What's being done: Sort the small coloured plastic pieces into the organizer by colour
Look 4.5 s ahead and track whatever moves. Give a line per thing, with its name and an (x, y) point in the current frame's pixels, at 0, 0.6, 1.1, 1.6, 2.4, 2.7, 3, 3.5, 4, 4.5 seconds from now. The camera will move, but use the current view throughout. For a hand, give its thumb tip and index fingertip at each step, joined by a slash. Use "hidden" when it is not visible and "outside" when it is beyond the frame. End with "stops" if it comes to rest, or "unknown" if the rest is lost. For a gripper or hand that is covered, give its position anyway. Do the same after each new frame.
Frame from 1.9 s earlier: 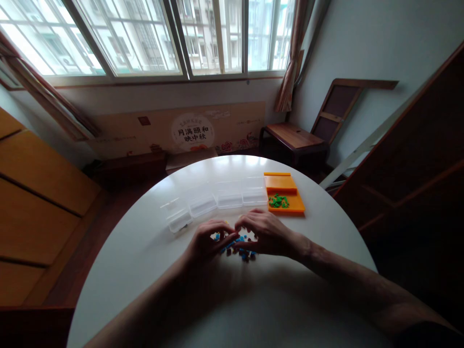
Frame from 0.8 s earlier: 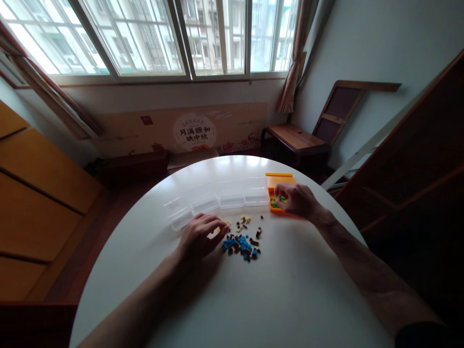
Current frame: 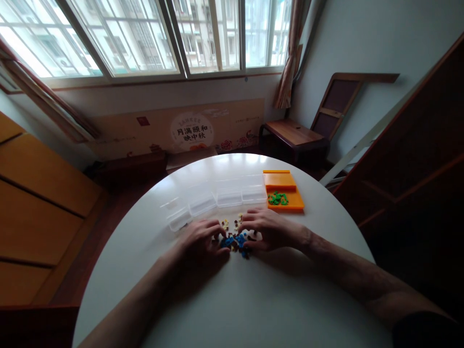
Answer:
small blue plastic piece: hidden hidden (234, 235) (252, 194) hidden hidden hidden hidden (248, 199) (248, 199)
left hand: (227, 249)/(223, 240) (225, 243)/(224, 240) (229, 245)/(225, 242) (226, 240)/(227, 242) (229, 239)/(228, 239) (217, 220)/(217, 207) (221, 224)/(222, 206) (219, 225)/(221, 214) (224, 243)/(226, 242) (226, 239)/(226, 238)
right hand: (245, 246)/(240, 236) (241, 243)/(237, 242) (238, 236)/(237, 237) (256, 196)/(252, 194) (250, 211)/(240, 211) (251, 208)/(241, 208) (250, 210)/(239, 208) (254, 209)/(240, 207) (244, 246)/(245, 240) (242, 243)/(242, 241)

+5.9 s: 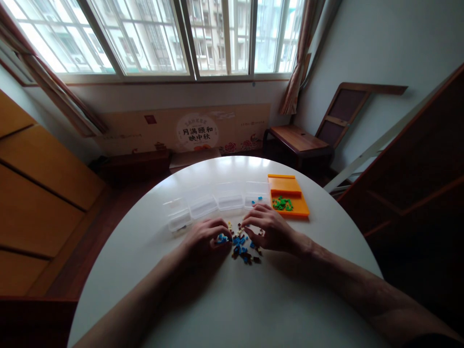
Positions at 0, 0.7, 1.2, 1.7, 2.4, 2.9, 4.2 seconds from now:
small blue plastic piece: hidden (235, 238) (239, 235) (262, 203) (260, 206) (260, 206) hidden
left hand: (228, 240)/(231, 240) (232, 240)/(233, 239) (232, 238)/(238, 234) (227, 242)/(229, 238) (226, 244)/(228, 242) (242, 254)/(245, 244) (231, 242)/(231, 233)
right hand: (246, 230)/(242, 231) (238, 245)/(237, 239) (242, 234)/(242, 234) (263, 201)/(264, 202) (247, 243)/(243, 241) (255, 255)/(252, 250) (258, 208)/(255, 207)

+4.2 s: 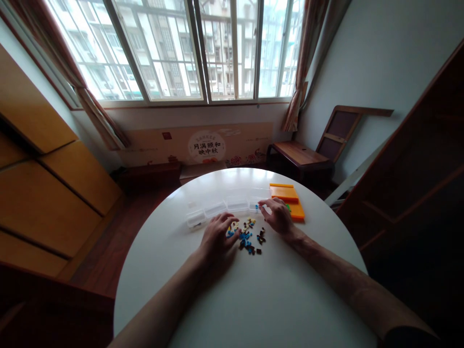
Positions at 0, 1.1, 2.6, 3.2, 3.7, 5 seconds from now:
small blue plastic piece: hidden hidden hidden (250, 221) (262, 201) hidden
left hand: (239, 229)/(239, 223) (239, 233)/(241, 231) (239, 233)/(241, 232) (241, 233)/(241, 234) (240, 226)/(240, 229) (241, 226)/(239, 227)
right hand: (261, 205)/(258, 205) (255, 214)/(255, 216) (253, 222)/(251, 223) (252, 221)/(250, 224) (265, 202)/(262, 199) (266, 203)/(267, 204)

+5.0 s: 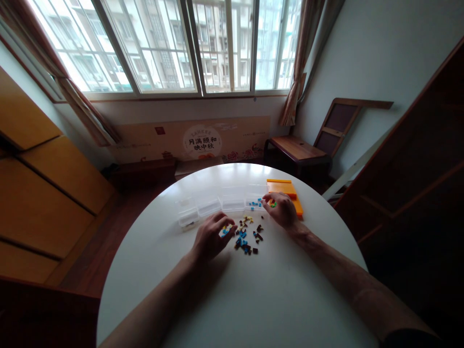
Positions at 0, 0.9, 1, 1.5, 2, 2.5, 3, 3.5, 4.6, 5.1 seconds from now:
small blue plastic piece: hidden hidden hidden hidden (242, 229) (251, 214) (241, 213) (241, 213) (239, 215) (257, 200)
left hand: (236, 226)/(234, 227) (239, 238)/(240, 238) (240, 238)/(240, 240) (239, 236)/(238, 239) (236, 237)/(239, 238) (235, 237)/(238, 239) (234, 238)/(237, 238) (233, 237)/(235, 237) (232, 228)/(234, 229) (231, 223)/(231, 227)
right hand: (263, 201)/(264, 202) (245, 236)/(243, 238) (245, 235)/(244, 237) (245, 235)/(244, 236) (244, 229)/(244, 231) (252, 213)/(254, 215) (248, 223)/(246, 223) (254, 209)/(253, 211) (240, 213)/(242, 215) (258, 198)/(260, 202)

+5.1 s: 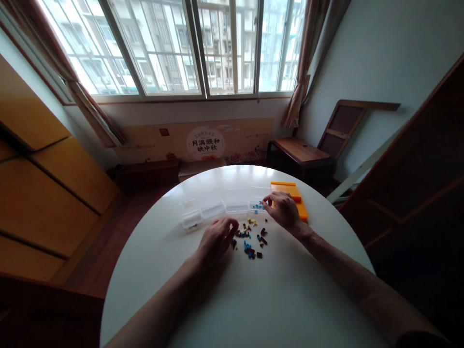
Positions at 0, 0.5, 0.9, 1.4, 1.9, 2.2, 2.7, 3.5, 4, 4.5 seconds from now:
small blue plastic piece: hidden (243, 229) (242, 231) (265, 201) hidden hidden hidden hidden hidden hidden
left hand: (235, 227)/(236, 231) (240, 230)/(237, 230) (241, 232)/(239, 233) (227, 230)/(228, 233) (230, 238)/(230, 238) (229, 238)/(230, 237) (230, 236)/(230, 236) (232, 235)/(231, 235) (232, 235)/(233, 236) (239, 234)/(238, 235)
right hand: (263, 201)/(265, 205) (246, 231)/(246, 230) (245, 233)/(243, 233) (267, 202)/(266, 202) (259, 213)/(257, 213) (259, 214)/(256, 214) (256, 217)/(254, 217) (253, 221)/(250, 221) (253, 222)/(250, 220) (245, 236)/(244, 234)

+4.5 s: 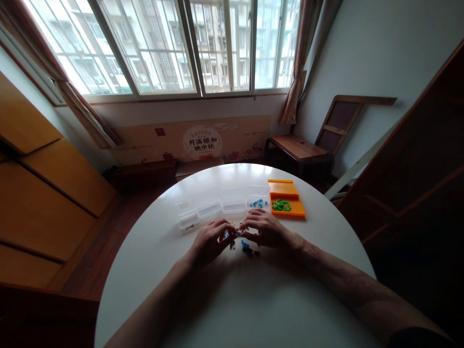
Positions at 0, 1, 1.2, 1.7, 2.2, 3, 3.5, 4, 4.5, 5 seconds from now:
small blue plastic piece: (239, 233) (256, 205) (256, 205) hidden hidden hidden hidden hidden hidden hidden
small blue plastic piece: hidden hidden hidden hidden hidden (238, 230) (240, 230) (249, 213) (258, 201) hidden
left hand: (235, 234)/(234, 235) (222, 233)/(224, 233) (222, 232)/(223, 233) (223, 234)/(222, 235) (224, 231)/(222, 234) (237, 230)/(235, 233) (237, 231)/(237, 233) (232, 228)/(233, 230) stops
right hand: (241, 236)/(240, 234) (259, 205)/(261, 209) (258, 207)/(259, 210) (258, 208)/(257, 211) (256, 208)/(255, 211) (241, 232)/(241, 232) (244, 230)/(243, 233) (252, 214)/(252, 217) (260, 200)/(262, 203) (244, 225)/(242, 223)

